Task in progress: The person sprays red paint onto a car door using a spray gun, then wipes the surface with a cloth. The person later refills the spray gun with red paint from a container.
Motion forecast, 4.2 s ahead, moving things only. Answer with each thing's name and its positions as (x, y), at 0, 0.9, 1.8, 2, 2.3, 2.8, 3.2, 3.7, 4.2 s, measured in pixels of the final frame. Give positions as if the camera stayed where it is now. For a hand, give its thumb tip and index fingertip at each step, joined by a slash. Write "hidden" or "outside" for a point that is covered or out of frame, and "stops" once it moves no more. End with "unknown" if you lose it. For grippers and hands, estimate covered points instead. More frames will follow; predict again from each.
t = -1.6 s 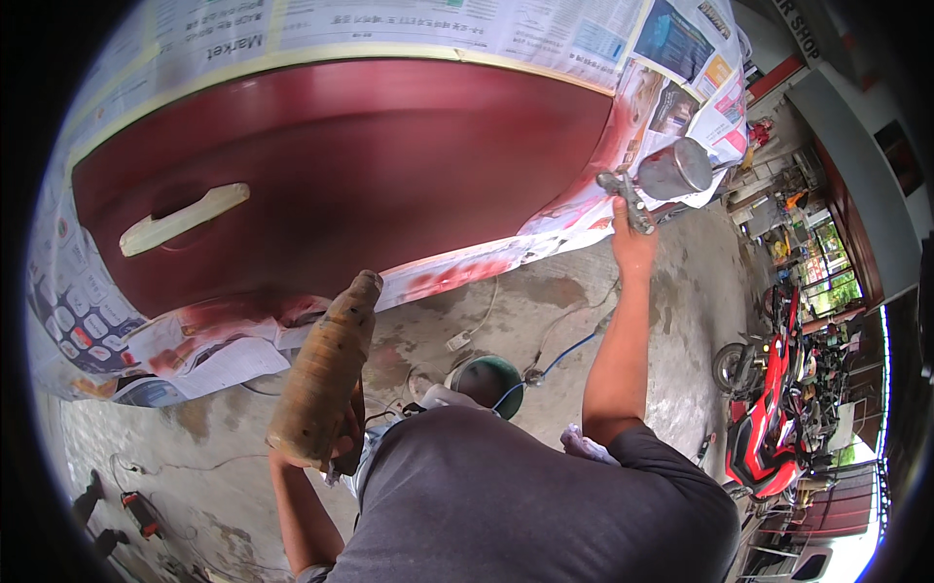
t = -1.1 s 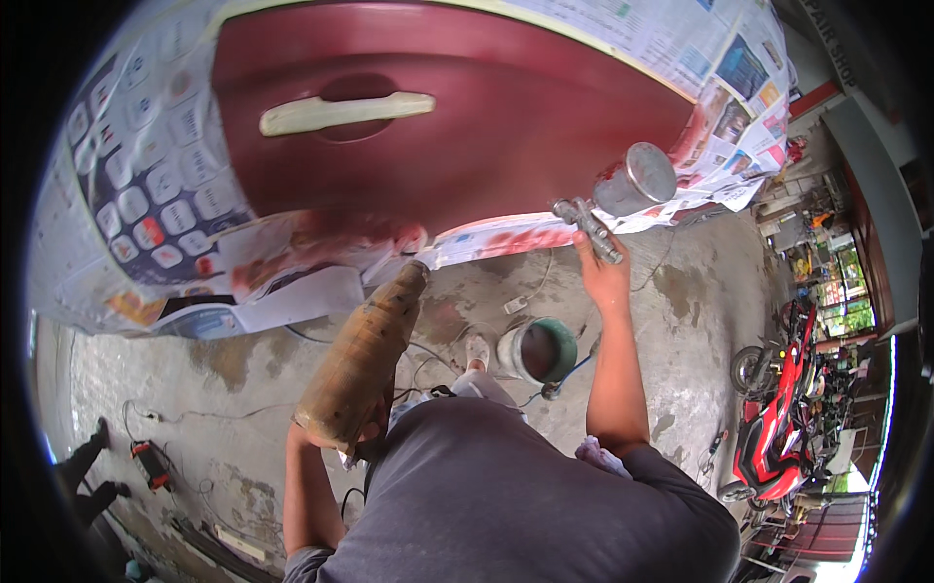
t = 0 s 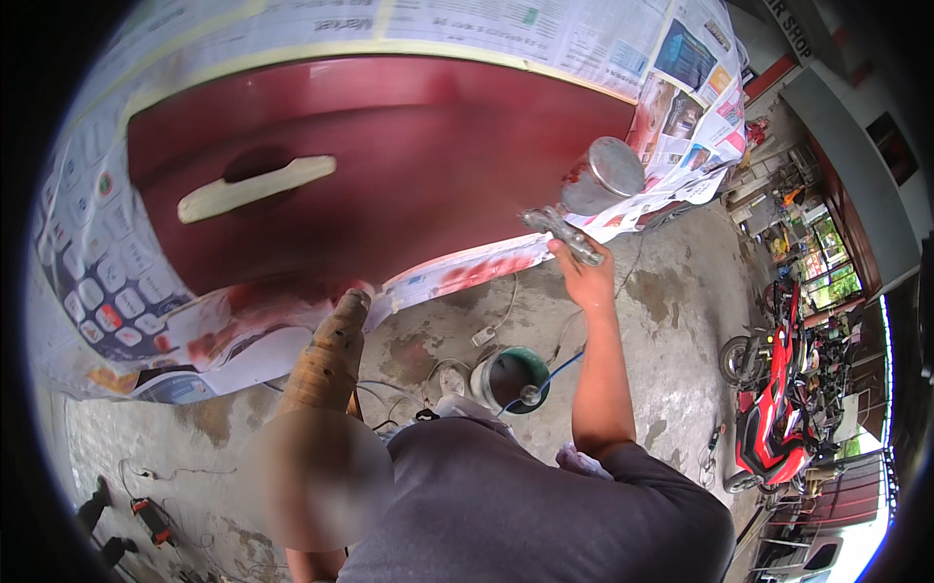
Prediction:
silver spray gun with paint cup: (574, 222) (686, 182) (710, 181) (692, 180) (608, 247) (626, 323) (673, 335) (670, 333) (638, 324)
worn yellow heat gun: (325, 379) (445, 305) (396, 331) (395, 337) (363, 365) (387, 361) (552, 325) (597, 277) (475, 340)
left hand: (346, 460)/(331, 416) (473, 374)/(460, 330) (436, 392)/(423, 351) (429, 397)/(416, 356) (400, 420)/(388, 379) (426, 430)/(413, 391) (563, 387)/(553, 348) (602, 321)/(597, 309) (501, 373)/(496, 368)
right hand: (548, 242)/(559, 238) (668, 192)/(675, 183) (677, 183)/(704, 179) (664, 191)/(683, 177) (599, 272)/(595, 257) (613, 344)/(611, 334) (665, 343)/(662, 337) (664, 341)/(657, 340) (629, 336)/(620, 343)

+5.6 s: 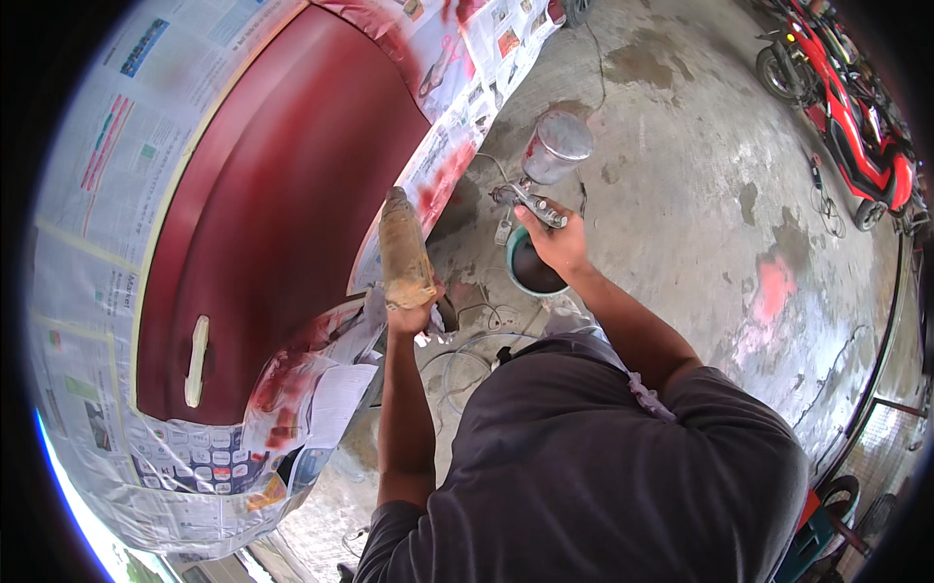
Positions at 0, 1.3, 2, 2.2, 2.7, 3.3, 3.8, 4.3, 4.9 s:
silver spray gun with paint cup: (537, 192) (525, 77) (448, 27) (432, 5) outside outside outside (344, 62) (448, 46)
worn yellow heat gun: (406, 254) (389, 253) (360, 297) (355, 285) (369, 259) (364, 259) (342, 287) (325, 310) (324, 302)
left hand: (440, 290)/(433, 279) (443, 292)/(430, 278) (398, 351)/(391, 318) (398, 338)/(381, 309) (395, 302)/(384, 282) (400, 307)/(372, 279) (393, 323)/(360, 290) (371, 350)/(352, 322) (368, 347)/(348, 316)
right hand: (520, 209)/(524, 204) (504, 90)/(508, 95) (436, 37)/(442, 59) (416, 15)/(425, 37) outside/(368, 1) (354, 8)/(369, 21) (414, 12)/(429, 23) (330, 76)/(344, 88) (422, 62)/(437, 64)

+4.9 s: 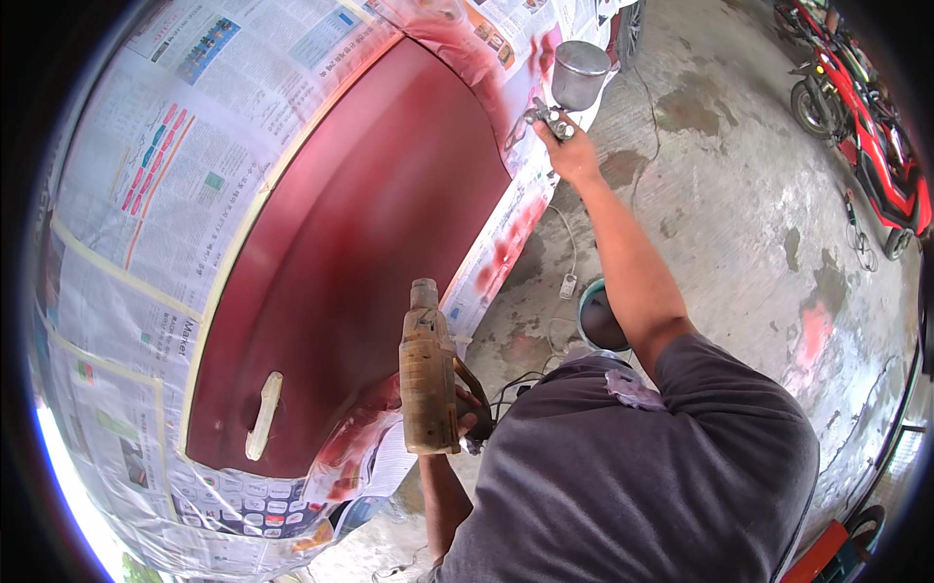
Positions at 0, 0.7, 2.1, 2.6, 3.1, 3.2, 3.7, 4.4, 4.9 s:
silver spray gun with paint cup: (559, 109) (555, 148) (526, 190) (435, 364) (377, 464) (379, 447) (487, 268) (536, 220) (452, 390)
worn yellow heat gun: (428, 372) (418, 387) (418, 415) (413, 485) (412, 526) (410, 526) (417, 471) (425, 401) (414, 494)
left hand: (476, 419)/(455, 388) (464, 433)/(439, 400) (463, 455)/(443, 429) (458, 517)/(440, 499) (462, 547)/(445, 535) (460, 545)/(447, 536) (458, 506)/(444, 487) (467, 444)/(450, 419) (462, 522)/(447, 507)
right hand: (534, 124)/(546, 127) (534, 163)/(543, 168) (506, 212)/(513, 196) (426, 397)/(424, 363) (386, 486)/(371, 463) (386, 470)/(377, 448) (473, 298)/(482, 277) (518, 245)/(527, 220) (455, 416)/(446, 387)

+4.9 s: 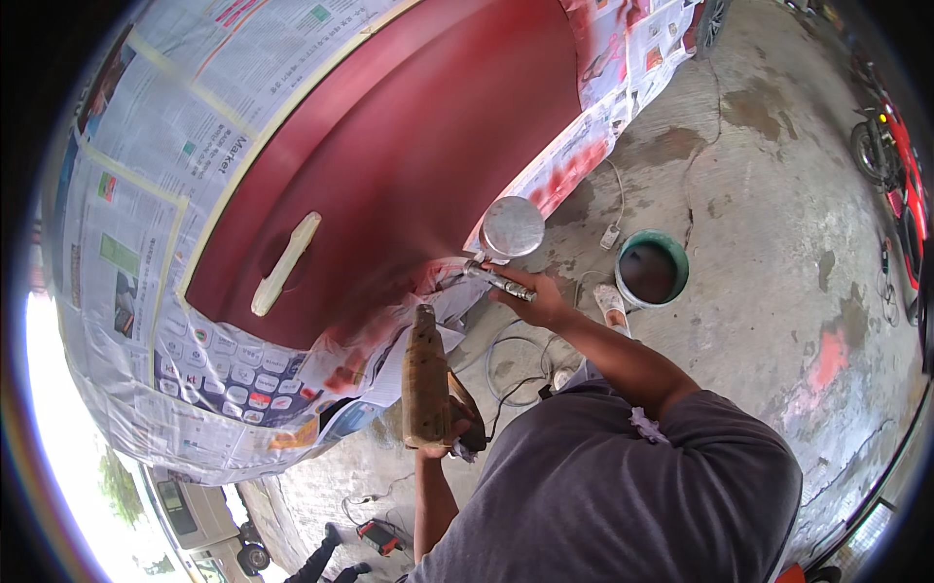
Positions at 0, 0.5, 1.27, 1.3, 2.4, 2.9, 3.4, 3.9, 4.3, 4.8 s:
silver spray gun with paint cup: (499, 267) (586, 173) (593, 171) (584, 182) (684, 259) (741, 217) (710, 186) (676, 200) (673, 206) (730, 185)
worn yellow heat gun: (426, 382) (444, 344) (476, 311) (475, 319) (531, 258) (559, 137) (471, 299) (415, 375) (490, 325) (566, 216)
left hand: (470, 425)/(459, 404) (485, 391)/(475, 366) (517, 360)/(505, 338) (514, 367)/(503, 345) (569, 299)/(562, 290) (608, 181)/(597, 162) (519, 308)/(510, 304) (465, 373)/(457, 369) (536, 352)/(531, 341) (598, 263)/(593, 253)
right hand: (496, 294)/(493, 263) (572, 190)/(574, 183) (577, 186)/(584, 170) (569, 200)/(576, 183) (669, 274)/(669, 274) (730, 227)/(726, 231) (704, 202)/(700, 207) (673, 218)/(671, 228) (670, 225)/(670, 235) (718, 196)/(715, 208)

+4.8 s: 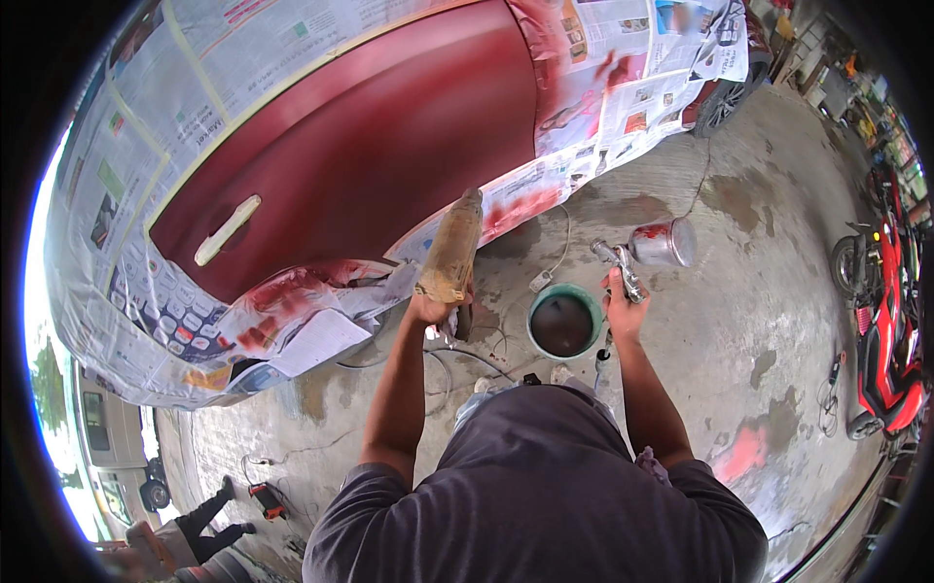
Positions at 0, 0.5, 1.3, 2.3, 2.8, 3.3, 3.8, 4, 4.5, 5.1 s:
silver spray gun with paint cup: (630, 261) (565, 266) (642, 301) (555, 227) (529, 205) (553, 219) (522, 228) (492, 247) (491, 253) (538, 241)
worn yellow heat gun: (451, 252) (395, 287) hidden (345, 345) (307, 359) (328, 371) (296, 382) (288, 386) (281, 384) (382, 331)
left hand: (467, 301)/(466, 291) (453, 289)/(455, 280) (602, 281)/(606, 269) (386, 388)/(378, 369) (353, 394)/(341, 376) (368, 395)/(364, 382) (339, 398)/(334, 389) (329, 401)/(324, 392) (323, 395)/(320, 388) (413, 372)/(411, 364)
right hand: (612, 269)/(607, 280) (567, 287)/(573, 284) (614, 312)/(621, 305) (536, 244)/(538, 259) (516, 220)/(518, 228) (541, 231)/(542, 247) (508, 245)/(508, 247) (484, 264)/(487, 271) (479, 269)/(485, 281) (522, 254)/(526, 270)

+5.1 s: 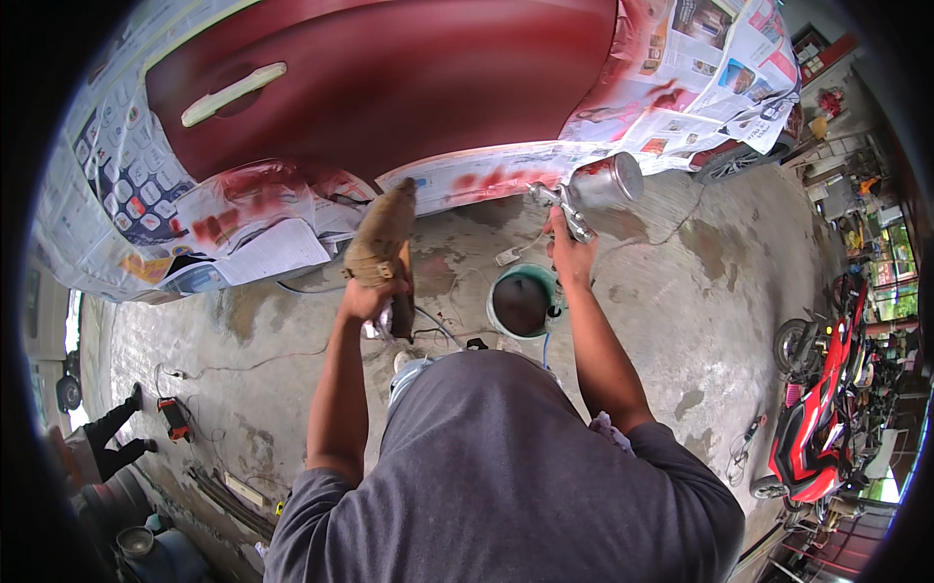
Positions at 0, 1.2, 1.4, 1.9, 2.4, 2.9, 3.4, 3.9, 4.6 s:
silver spray gun with paint cup: (572, 203) (590, 204) (618, 210) (627, 211) (617, 184) (581, 214) (600, 292) (633, 332) (608, 297)
worn yellow heat gun: (381, 236) (417, 236) (441, 230) (418, 225) (386, 213) (343, 236) (230, 270) (325, 259) (276, 265)
left hand: (398, 289)/(398, 280) (434, 296)/(437, 272) (452, 296)/(456, 268) (436, 295)/(439, 261) (406, 289)/(409, 252) (357, 309)/(363, 273) (268, 307)/(265, 286) (356, 305)/(354, 293) (319, 297)/(311, 286)
right hand: (554, 208)/(549, 225) (571, 211)/(564, 230) (599, 211)/(590, 225) (609, 207)/(601, 220) (600, 181)/(592, 195) (558, 215)/(550, 227) (576, 283)/(580, 284) (613, 330)/(621, 328) (584, 299)/(592, 295)

